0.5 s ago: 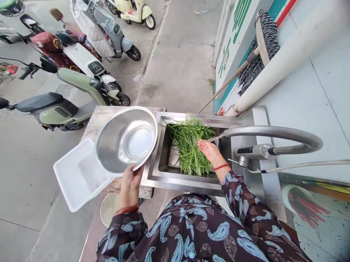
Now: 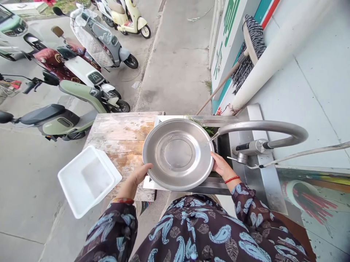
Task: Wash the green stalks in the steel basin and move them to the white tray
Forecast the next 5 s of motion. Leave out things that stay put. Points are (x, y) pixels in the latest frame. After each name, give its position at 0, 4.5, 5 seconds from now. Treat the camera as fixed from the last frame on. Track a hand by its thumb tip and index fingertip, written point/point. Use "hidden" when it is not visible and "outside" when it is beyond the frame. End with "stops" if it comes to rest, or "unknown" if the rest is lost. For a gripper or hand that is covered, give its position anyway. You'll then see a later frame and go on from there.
steel basin: (178, 154) (146, 143) (141, 135)
left hand: (153, 166)/(153, 162) (118, 143)/(115, 136) (153, 163)/(159, 154)
right hand: (208, 151)/(207, 151) (178, 151)/(181, 152) (158, 156)/(161, 157)

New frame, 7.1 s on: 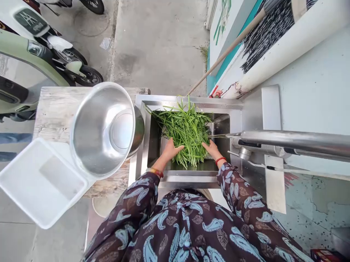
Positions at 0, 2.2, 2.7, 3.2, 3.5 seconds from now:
bunch of green stalks: (186, 133) hidden (182, 151) (184, 146) (184, 146)
right hand: (201, 144)/(207, 140) (234, 115)/(230, 108) (218, 140)/(216, 131) (223, 170)/(220, 160) (233, 194)/(230, 181)

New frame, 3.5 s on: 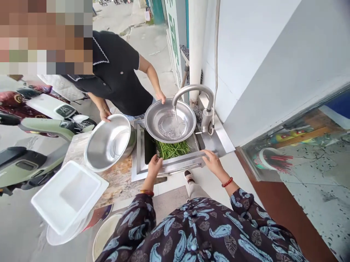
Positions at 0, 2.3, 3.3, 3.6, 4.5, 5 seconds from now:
steel basin: (108, 143) (205, 193) (225, 194) (231, 187) (231, 191) (229, 204)
left hand: (161, 157)/(158, 154) (207, 256)/outside (237, 255)/(215, 232) (260, 256)/(228, 232) outside/(227, 253) outside
right hand: (205, 156)/(202, 150) (247, 181)/(242, 163) (283, 172)/(271, 156) (290, 164)/(276, 151) (284, 167)/(268, 153) (272, 175)/(256, 161)

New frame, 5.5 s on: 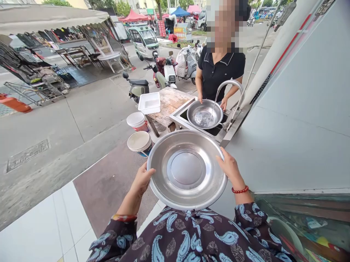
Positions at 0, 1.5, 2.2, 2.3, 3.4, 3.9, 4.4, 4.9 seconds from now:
steel basin: (187, 170) (186, 172) (189, 166) (190, 166) (150, 185) (107, 210) (74, 251) (105, 216)
left hand: (157, 170)/(156, 163) (155, 179)/(155, 172) (161, 168)/(160, 162) (163, 168)/(161, 161) (107, 212)/(105, 206) unknown
right hand: (218, 155)/(219, 147) (201, 166)/(199, 161) (212, 159)/(214, 168) (217, 158)/(218, 167) (171, 164)/(175, 155) (121, 179)/(123, 164) (100, 195)/(103, 179) (112, 178)/(113, 175)

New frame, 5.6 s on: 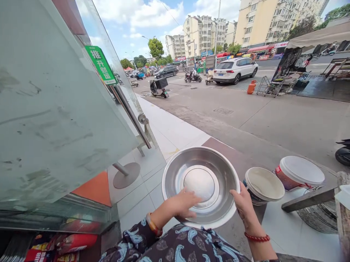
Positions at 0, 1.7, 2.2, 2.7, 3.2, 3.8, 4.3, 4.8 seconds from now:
steel basin: (201, 186) (210, 185) (201, 181) (195, 174) (202, 177) (217, 190) (224, 201) (220, 198)
right hand: (232, 190)/(231, 181) (194, 199)/(194, 196) (187, 193)/(190, 190) (183, 191)/(184, 195) (194, 193)/(197, 191) (205, 211)/(208, 206) (210, 218)/(215, 212) (207, 219)/(212, 213)

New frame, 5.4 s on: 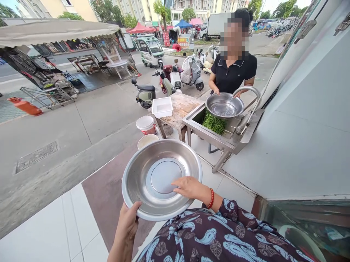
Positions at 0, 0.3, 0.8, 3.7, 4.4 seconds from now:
steel basin: (162, 179) (176, 172) (195, 167) (217, 115) (218, 112)
white plastic tray: (162, 107) (162, 107) (162, 107) (177, 87) (184, 85)
left hand: (142, 202)/(138, 192) (159, 194)/(153, 186) (177, 182)/(170, 175) (178, 101)/(178, 103) (203, 104)/(204, 111)
right hand: (174, 190)/(172, 188) (195, 180)/(190, 176) (211, 174)/(205, 169) (210, 122)/(212, 125) (215, 123)/(216, 125)

